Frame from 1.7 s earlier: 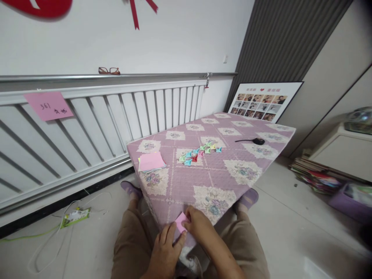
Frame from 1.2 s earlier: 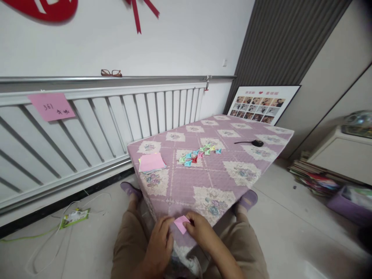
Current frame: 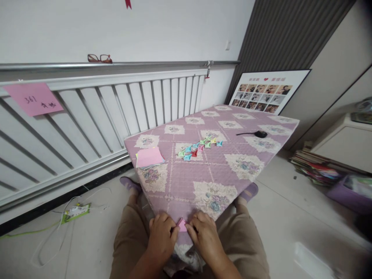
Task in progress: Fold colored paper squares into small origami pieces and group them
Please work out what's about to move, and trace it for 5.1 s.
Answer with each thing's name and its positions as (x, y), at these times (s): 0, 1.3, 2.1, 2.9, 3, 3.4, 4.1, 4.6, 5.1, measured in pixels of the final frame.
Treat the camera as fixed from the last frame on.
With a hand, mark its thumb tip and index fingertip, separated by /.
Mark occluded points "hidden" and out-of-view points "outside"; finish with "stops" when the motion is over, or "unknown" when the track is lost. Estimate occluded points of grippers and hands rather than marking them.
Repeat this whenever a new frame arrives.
left hand: (175, 226)/(175, 231) (177, 237)/(182, 229) (175, 229)/(179, 227) (177, 221)/(179, 225) (178, 220)/(180, 224) (176, 219)/(179, 217) (175, 230)/(181, 225) (176, 240)/(184, 231) (174, 226)/(178, 221)
right hand: (188, 223)/(191, 229) (191, 224)/(192, 228) (189, 225)/(186, 225) (185, 221)/(186, 224) (186, 219)/(185, 222) (187, 219)/(184, 222) (187, 228)/(181, 226) (186, 220)/(184, 220) (187, 221)/(185, 222)

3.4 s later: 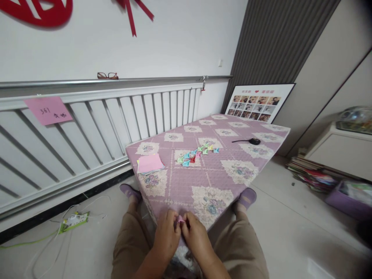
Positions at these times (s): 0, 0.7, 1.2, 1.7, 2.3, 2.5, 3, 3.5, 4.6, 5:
left hand: (175, 221)/(178, 219) (175, 233)/(180, 228) (175, 243)/(183, 233) (173, 228)/(177, 223) (173, 232)/(179, 230) (173, 232)/(179, 230) (176, 228)/(179, 230) (175, 228)/(177, 230) (176, 220)/(176, 227) (175, 221)/(175, 227)
right hand: (185, 220)/(183, 223) (186, 230)/(180, 229) (184, 222)/(183, 222) (185, 224)/(183, 224) (186, 233)/(179, 226) (184, 232)/(179, 227) (182, 230)/(179, 226) (181, 229)/(178, 225) (182, 223)/(184, 227) (182, 219)/(185, 227)

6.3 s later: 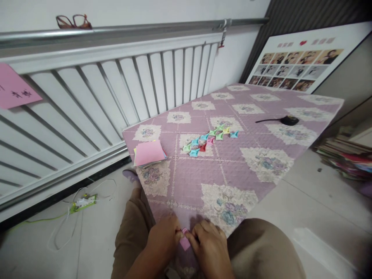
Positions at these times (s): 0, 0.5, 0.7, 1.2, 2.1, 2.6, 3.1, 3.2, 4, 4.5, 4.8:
pink folded origami piece: (185, 239) (185, 240) (185, 238) (184, 240) (186, 239) (186, 240) (188, 237) (189, 236) (195, 235) (189, 233) (186, 232)
left hand: (178, 232)/(178, 231) (177, 235)/(177, 232) (178, 235)/(177, 233) (176, 234)/(180, 236) (182, 242)/(182, 235) (180, 244)/(184, 234) (179, 233)/(184, 234) (180, 234)/(185, 236) (195, 237)/(193, 237) (190, 232)/(188, 236) (190, 229)/(186, 233)
right hand: (189, 230)/(194, 238) (187, 229)/(193, 234) (187, 228)/(193, 232) (189, 237)/(184, 237) (188, 250)/(183, 234) (187, 249)/(183, 234) (188, 243)/(185, 235) (190, 239)/(188, 238) (197, 234)/(197, 242) (195, 239)/(189, 234) (193, 239)/(183, 227)

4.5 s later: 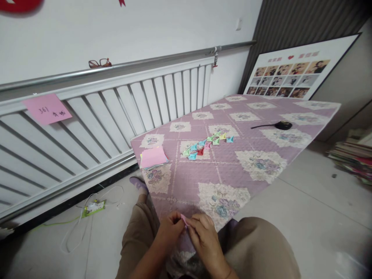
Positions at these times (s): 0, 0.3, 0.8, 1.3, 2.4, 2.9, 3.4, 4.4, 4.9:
left hand: (186, 220)/(184, 224) (185, 215)/(182, 221) (182, 212)/(182, 219) unknown
right hand: (189, 224)/(184, 219) (188, 224)/(179, 213) (188, 223)/(183, 212) (188, 219)/(186, 224) (189, 223)/(189, 230) (189, 223)/(189, 230) (191, 221)/(193, 230) (191, 226)/(189, 224) (192, 221)/(191, 227)

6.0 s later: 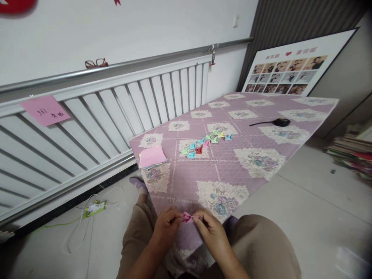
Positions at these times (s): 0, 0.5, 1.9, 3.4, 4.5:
pink folded origami piece: (187, 218) (188, 218) (189, 216) (194, 184) (205, 178)
left hand: (181, 216)/(185, 220) (181, 217)/(185, 221) (177, 219)/(181, 218) (188, 187)/(190, 189) (197, 183)/(201, 179)
right hand: (195, 215)/(192, 221) (195, 216)/(192, 221) (196, 216)/(196, 220) (209, 194)/(207, 193) (210, 177)/(208, 178)

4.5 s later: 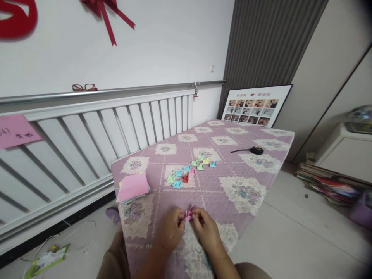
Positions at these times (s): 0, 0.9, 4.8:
pink folded origami piece: (189, 214) (194, 208) (202, 168)
flat pink paper square: (134, 187) (134, 187) (151, 199)
left hand: (181, 221)/(185, 215) (170, 212)/(169, 200) (136, 211)/(144, 208)
right hand: (194, 214)/(192, 215) (191, 216)/(188, 216) (180, 229)/(184, 212)

